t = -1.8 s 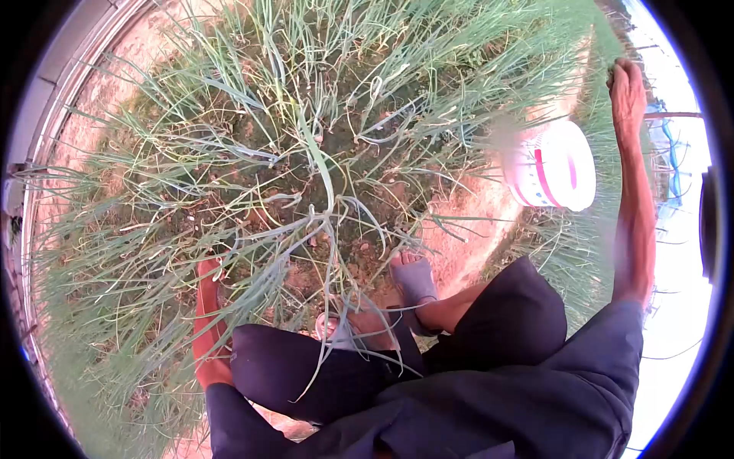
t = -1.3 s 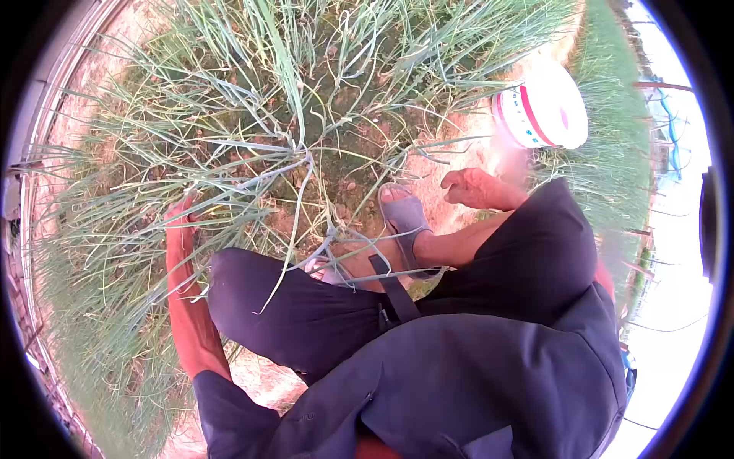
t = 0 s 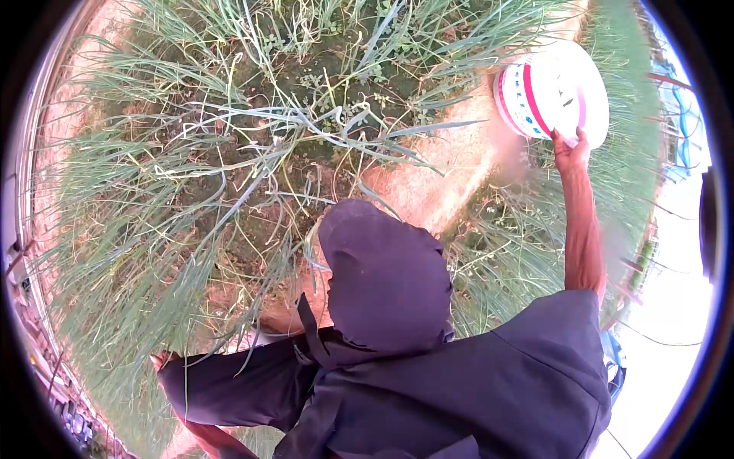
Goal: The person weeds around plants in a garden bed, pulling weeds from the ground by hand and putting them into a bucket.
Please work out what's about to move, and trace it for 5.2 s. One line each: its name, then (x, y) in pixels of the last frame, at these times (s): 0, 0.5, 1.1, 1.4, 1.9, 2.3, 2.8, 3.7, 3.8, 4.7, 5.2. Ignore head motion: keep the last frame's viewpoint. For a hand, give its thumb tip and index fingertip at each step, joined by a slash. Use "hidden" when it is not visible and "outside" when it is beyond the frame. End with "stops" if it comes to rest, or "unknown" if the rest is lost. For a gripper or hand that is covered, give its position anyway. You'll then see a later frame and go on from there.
left hand: (148, 356)/(162, 356) (148, 378)/(169, 379) (124, 349)/(147, 355) (96, 311)/(127, 322) (111, 287)/(138, 303) (114, 289)/(144, 307) (116, 293)/(142, 309) (130, 296)/(155, 319) (133, 295)/(157, 318) (135, 299)/(160, 320) (144, 305)/(164, 323)
right hand: (579, 128)/(566, 127) (455, 135)/(454, 129) (419, 129)/(419, 122) (418, 135)/(422, 125) (419, 104)/(416, 97) (417, 105)/(418, 100) (437, 108)/(433, 114) (382, 102)/(377, 94) (386, 99)/(379, 93) (343, 128)/(341, 126) (340, 133)/(336, 129)

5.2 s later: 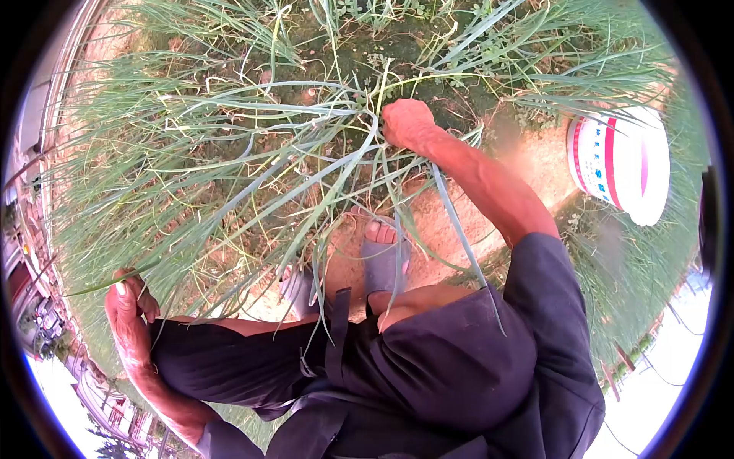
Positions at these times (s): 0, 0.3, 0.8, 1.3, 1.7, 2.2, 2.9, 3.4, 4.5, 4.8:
left hand: (116, 279)/(137, 297) (114, 292)/(136, 308) (117, 285)/(138, 296) (121, 273)/(135, 283) (136, 283)/(137, 258) (121, 273)/(143, 286) (123, 272)/(137, 293) (128, 273)/(141, 294) (132, 275)/(146, 294) (135, 277)/(148, 296)
right hand: (396, 130)/(394, 123) (405, 123)/(411, 118) (383, 119)/(396, 112) (385, 121)/(383, 116) (383, 121)/(381, 119) (401, 107)/(409, 99) (407, 117)/(413, 120) (400, 153)/(401, 153) (399, 153)/(403, 144) (427, 114)/(431, 105)

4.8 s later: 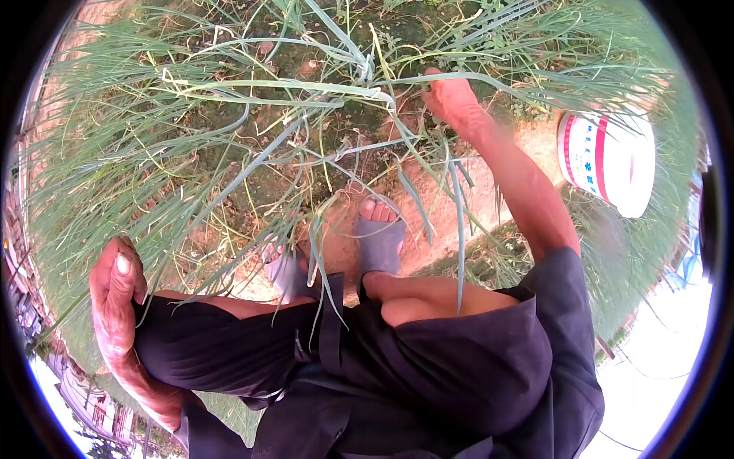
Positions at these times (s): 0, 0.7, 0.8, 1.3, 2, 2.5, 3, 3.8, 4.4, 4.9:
left hand: (115, 254)/(130, 278) (132, 246)/(142, 265) (141, 253)/(142, 271) (156, 285)/(145, 279) (158, 208)/(160, 241) (130, 218)/(155, 249) (165, 160)/(195, 217) (569, 273)/(468, 301) (557, 279)/(446, 290) (586, 244)/(481, 205)
right hand: (432, 94)/(437, 86) (610, 179)/(624, 163) (612, 183)/(625, 163) (529, 183)/(530, 174) (516, 176)/(511, 179) (516, 106)/(517, 105) (520, 94)/(517, 84) (526, 104)/(528, 100) (517, 105)/(517, 99) (676, 146)/(679, 143)

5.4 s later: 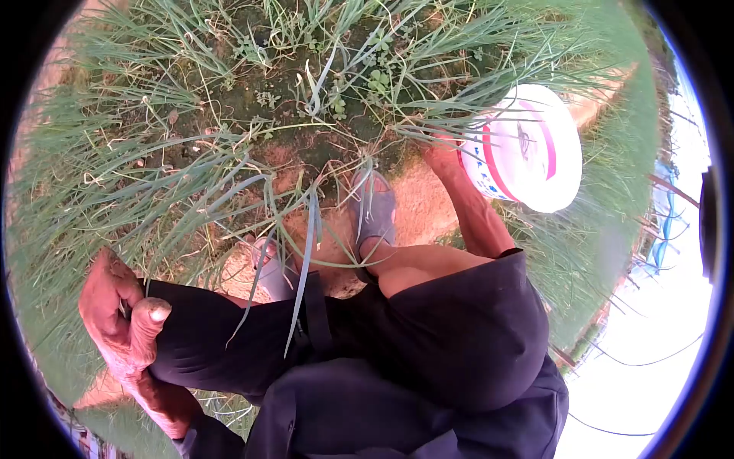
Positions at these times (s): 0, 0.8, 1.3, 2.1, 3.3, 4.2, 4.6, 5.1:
left hand: (166, 308)/(133, 302) (125, 284)/(112, 301) (100, 349)/(113, 341) (90, 312)/(106, 317) (96, 280)/(112, 292) (103, 296)/(114, 301) (108, 303)/(118, 313) (114, 303)/(124, 315)
right hand: (422, 134)/(419, 122) (413, 121)/(407, 119) (423, 144)/(426, 142) (435, 119)/(439, 117) (441, 152)/(448, 145) (582, 165)/(586, 155) (374, 145)/(373, 141) (404, 86)/(406, 86)

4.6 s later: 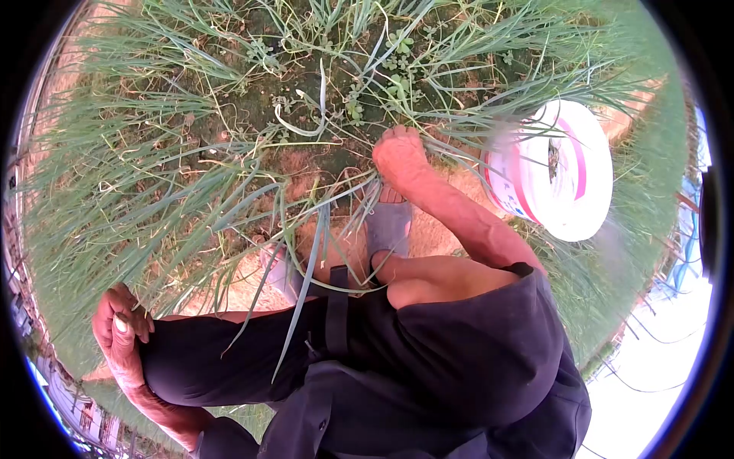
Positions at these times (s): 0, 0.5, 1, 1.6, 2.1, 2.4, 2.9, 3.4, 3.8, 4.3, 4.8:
broad-leaved green weed: (397, 87) (397, 87) (397, 87) (397, 87) (403, 72) (423, 78) hidden hidden hidden hidden hidden
left hand: (117, 318)/(127, 321) (122, 320)/(133, 324) (121, 319)/(135, 326) (123, 305)/(133, 317) (122, 299)/(133, 307) (122, 296)/(132, 314) (124, 301)/(133, 308) (123, 294)/(132, 307) (123, 291)/(132, 300) (125, 284)/(129, 303) (123, 289)/(129, 307)
right hand: (390, 157)/(390, 152) (426, 93)/(428, 93) (404, 95)/(410, 92) (398, 91)/(407, 76) (397, 71)/(404, 72) (409, 78)/(409, 76) (391, 64)/(395, 62) (403, 51)/(412, 55) (393, 44)/(400, 40) (396, 58)/(399, 53) (402, 63)/(403, 56)

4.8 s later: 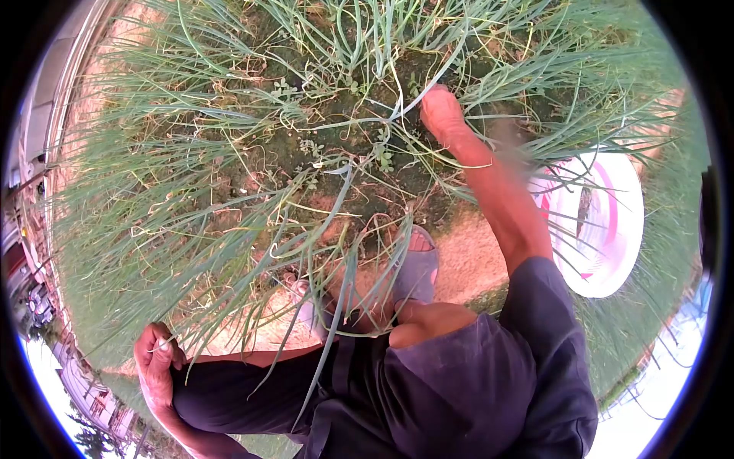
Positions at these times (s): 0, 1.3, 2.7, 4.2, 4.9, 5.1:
left hand: (163, 342)/(167, 350) (165, 348)/(173, 347) (166, 346)/(175, 354) (162, 354)/(175, 365) stops
right hand: (430, 103)/(431, 95) (419, 136)/(428, 133) (427, 125)/(429, 118) (427, 103)/(431, 99) (383, 123)/(387, 122) (396, 127)/(400, 129)

